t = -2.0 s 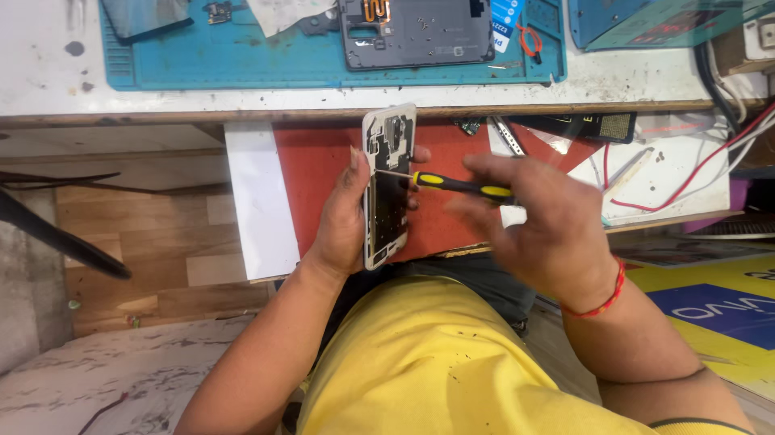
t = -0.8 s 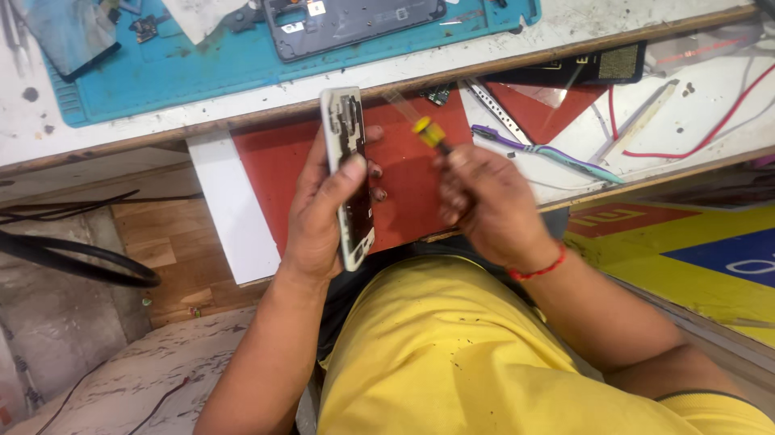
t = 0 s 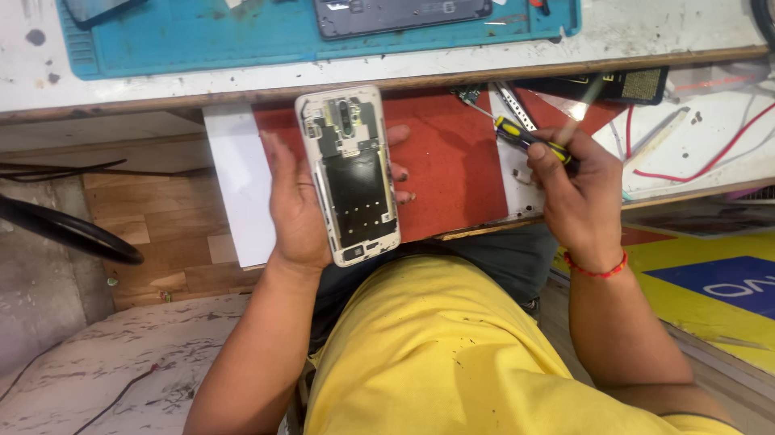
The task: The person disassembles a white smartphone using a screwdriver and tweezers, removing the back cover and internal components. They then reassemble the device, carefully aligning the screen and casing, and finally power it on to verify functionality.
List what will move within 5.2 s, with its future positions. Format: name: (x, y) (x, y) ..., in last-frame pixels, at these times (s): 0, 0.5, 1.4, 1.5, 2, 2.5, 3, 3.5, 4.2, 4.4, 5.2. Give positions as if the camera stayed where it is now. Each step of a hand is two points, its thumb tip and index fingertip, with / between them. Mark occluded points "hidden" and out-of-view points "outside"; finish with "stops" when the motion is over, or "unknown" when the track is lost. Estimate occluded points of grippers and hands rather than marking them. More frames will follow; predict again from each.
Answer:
white smartphone: (350, 176) (435, 158) (363, 181) (365, 184) (372, 185) (371, 186) (379, 183) (381, 180) (393, 198) (389, 199) (398, 202)
yellow and black screwdriver: (522, 137) (483, 104) (444, 178) (435, 187) (428, 187) (429, 184) (451, 171) (464, 159) (517, 135) (510, 145) (482, 153)
left hand: (265, 139)/(368, 110) (501, 207)/(507, 109) (297, 137)/(382, 107) (299, 135)/(384, 107) (314, 139)/(392, 114) (314, 139)/(392, 113) (330, 136)/(402, 117) (331, 130)/(402, 109) (327, 140)/(422, 131) (322, 141)/(417, 132) (337, 148)/(426, 145)
right hand: (534, 145)/(530, 140) (503, 148)/(471, 126) (468, 191)/(468, 171) (456, 194)/(455, 178) (458, 195)/(446, 190) (443, 197)/(448, 186) (469, 188)/(490, 165) (483, 170)/(504, 154) (538, 149)/(545, 134) (530, 158)/(537, 150) (499, 163)/(513, 148)

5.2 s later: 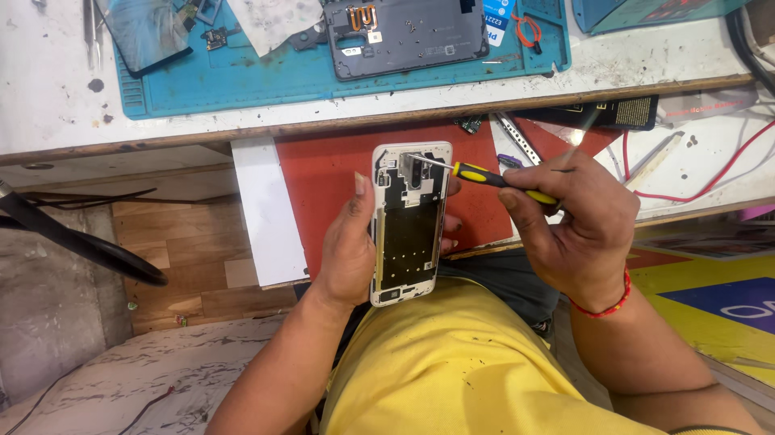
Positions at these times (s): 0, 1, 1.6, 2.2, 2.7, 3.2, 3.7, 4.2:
white smartphone: (409, 224) (408, 219) (417, 187) (472, 178) (376, 191) (354, 186) (382, 210) (402, 230)
yellow and black screwdriver: (487, 178) (499, 177) (500, 168) (514, 159) (506, 55) (501, 125) (497, 184) (493, 179)
left hand: (353, 175)/(434, 170) (378, 182)/(431, 178) (412, 175)/(427, 152) (488, 217)/(455, 145) (321, 158)/(391, 133) (284, 154)/(366, 119) (313, 171)/(400, 141) (338, 184)/(423, 168)
right hand: (503, 187)/(516, 173) (506, 196)/(530, 162) (508, 182)/(510, 167) (532, 159)/(506, 165) (534, 43)/(494, 57) (499, 2)/(488, 18) (503, 196)/(512, 187) (501, 192)/(512, 180)

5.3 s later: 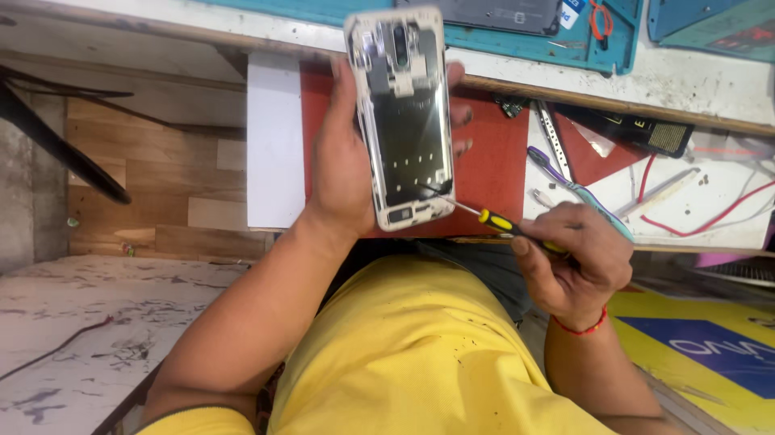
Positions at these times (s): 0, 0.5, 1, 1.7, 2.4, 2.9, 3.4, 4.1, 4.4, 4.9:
white smartphone: (403, 120) (382, 101) (406, 116) (427, 185) (413, 98) (408, 103) (407, 115) (410, 110) (405, 115) (406, 108)
yellow and black screwdriver: (506, 225) (473, 237) (558, 172) stops
left hand: (333, 62)/(431, 40) (300, 41)/(404, 21) (402, 113)/(417, 78) (413, 221)/(445, 153) (425, 118)/(417, 83) (441, 133)/(416, 91) (450, 149)/(417, 97) (417, 122)/(417, 105) (416, 133)/(410, 107) (425, 142)/(413, 85)
right hand: (518, 229)/(531, 222) (487, 242)/(498, 236) (509, 200)/(542, 162) (490, 172)/(500, 151) (494, 167)/(481, 157) (474, 186)/(467, 181) (469, 190)/(467, 187) (479, 195)/(466, 188) (504, 185)/(501, 181) (574, 193)/(589, 171)

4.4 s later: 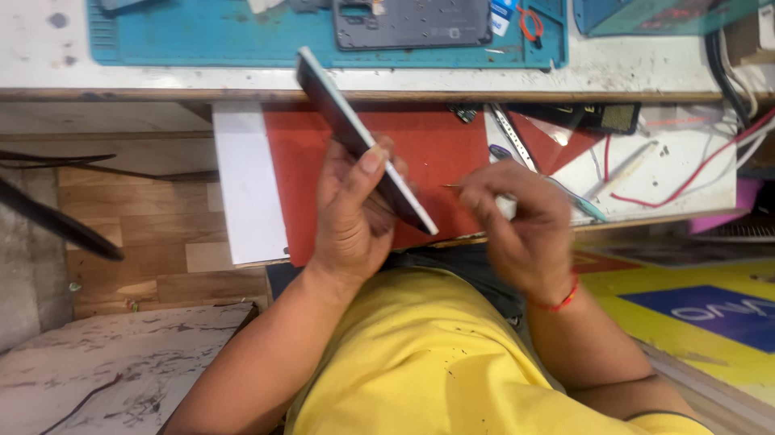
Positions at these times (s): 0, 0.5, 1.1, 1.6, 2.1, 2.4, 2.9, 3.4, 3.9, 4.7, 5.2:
white smartphone: (364, 141) (365, 134) (357, 135) (349, 132) (355, 144) (344, 141) (334, 144) (335, 146) (331, 183) (350, 170) (344, 170)
white utility knife: (624, 170) (624, 170) (624, 170) (624, 170) (675, 165) (574, 199) (453, 192) (525, 218) (510, 234) (513, 239) (504, 263)
left hand: (375, 157)/(370, 132) (388, 164)/(370, 110) (385, 171)/(370, 117) (374, 170)/(361, 128) (374, 164)/(359, 115) (357, 158)/(349, 114) (344, 161)/(338, 121) (348, 160)/(333, 129) (353, 204)/(329, 169) (376, 184)/(362, 162) (377, 180)/(353, 158)
right hand: (472, 193)/(468, 189) (550, 187)/(559, 164) (577, 172)/(584, 156) (660, 148)/(668, 139) (686, 174)/(684, 151) (610, 207)/(603, 197) (444, 246)/(446, 199) (477, 224)/(458, 194) (448, 238)/(452, 219) (445, 231)/(462, 216) (429, 221)/(449, 219)

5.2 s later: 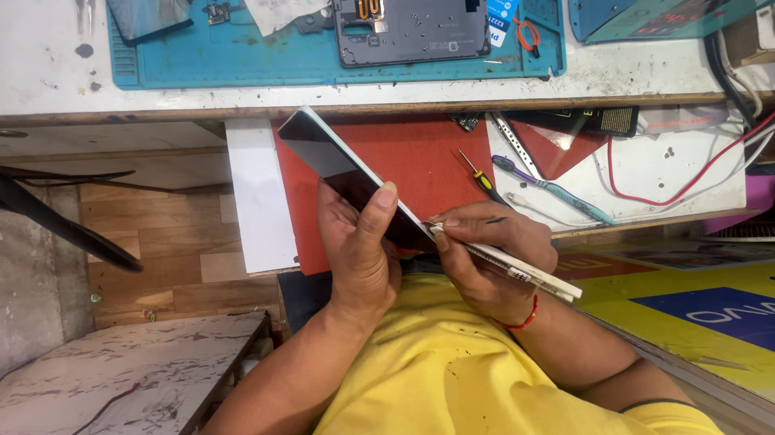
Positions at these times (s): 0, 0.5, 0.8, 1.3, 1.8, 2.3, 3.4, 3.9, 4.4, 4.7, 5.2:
white smartphone: (357, 181) (366, 170) (367, 171) (335, 134) outside outside outside outside (343, 109) (352, 122) (349, 129)
white utility knife: (509, 263) (499, 222) (491, 212) (450, 172) (470, 167) stops
SIM card tray: hidden hidden hidden (399, 186) hidden hidden (425, 9) (432, 46) (445, 33) stops
left hand: (388, 189)/(365, 170) (404, 188)/(373, 156) (404, 191)/(378, 158) (388, 155)/(329, 114) outside outside outside (372, 5)/outside (371, 128)/(352, 100) (390, 142)/(361, 104) (394, 146)/(359, 111)
right hand: (437, 226)/(456, 224) (464, 229)/(465, 218) (464, 224)/(463, 210) (445, 189)/(466, 165) (404, 26)/(398, 37) outside/(421, 2) outside (447, 19)/(455, 7) (432, 179)/(428, 175) (433, 186)/(435, 188) (423, 184)/(425, 186)

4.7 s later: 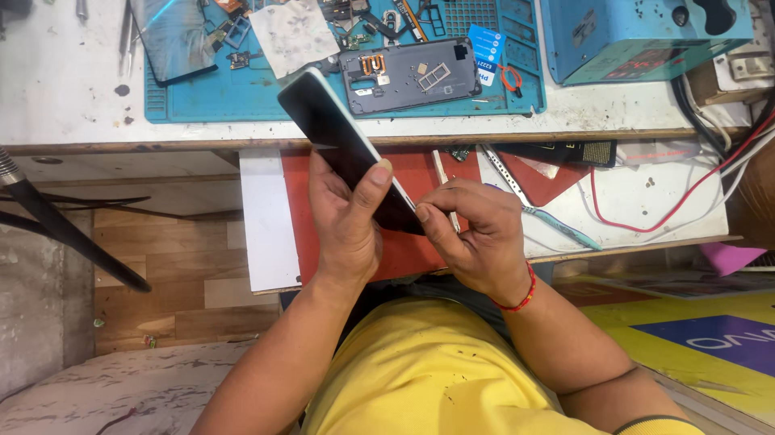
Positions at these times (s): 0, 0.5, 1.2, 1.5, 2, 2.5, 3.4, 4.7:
white smartphone: (349, 150) (346, 156) (353, 162) (360, 169) (388, 180) (408, 179) (417, 202) (418, 245)
left hand: (382, 168)/(357, 135) (385, 171)/(355, 141) (387, 166)/(363, 150) (394, 171)/(372, 156) (427, 190)/(392, 160) (440, 202)/(394, 158) (441, 229)/(400, 183) (436, 277)/(402, 218)
right hand: (420, 207)/(422, 209) (412, 206)/(414, 208) (406, 195)/(405, 193) (406, 187)/(407, 180) (430, 155)/(420, 134) (457, 172)/(450, 166) (455, 206)/(443, 182) (451, 225)/(436, 212)

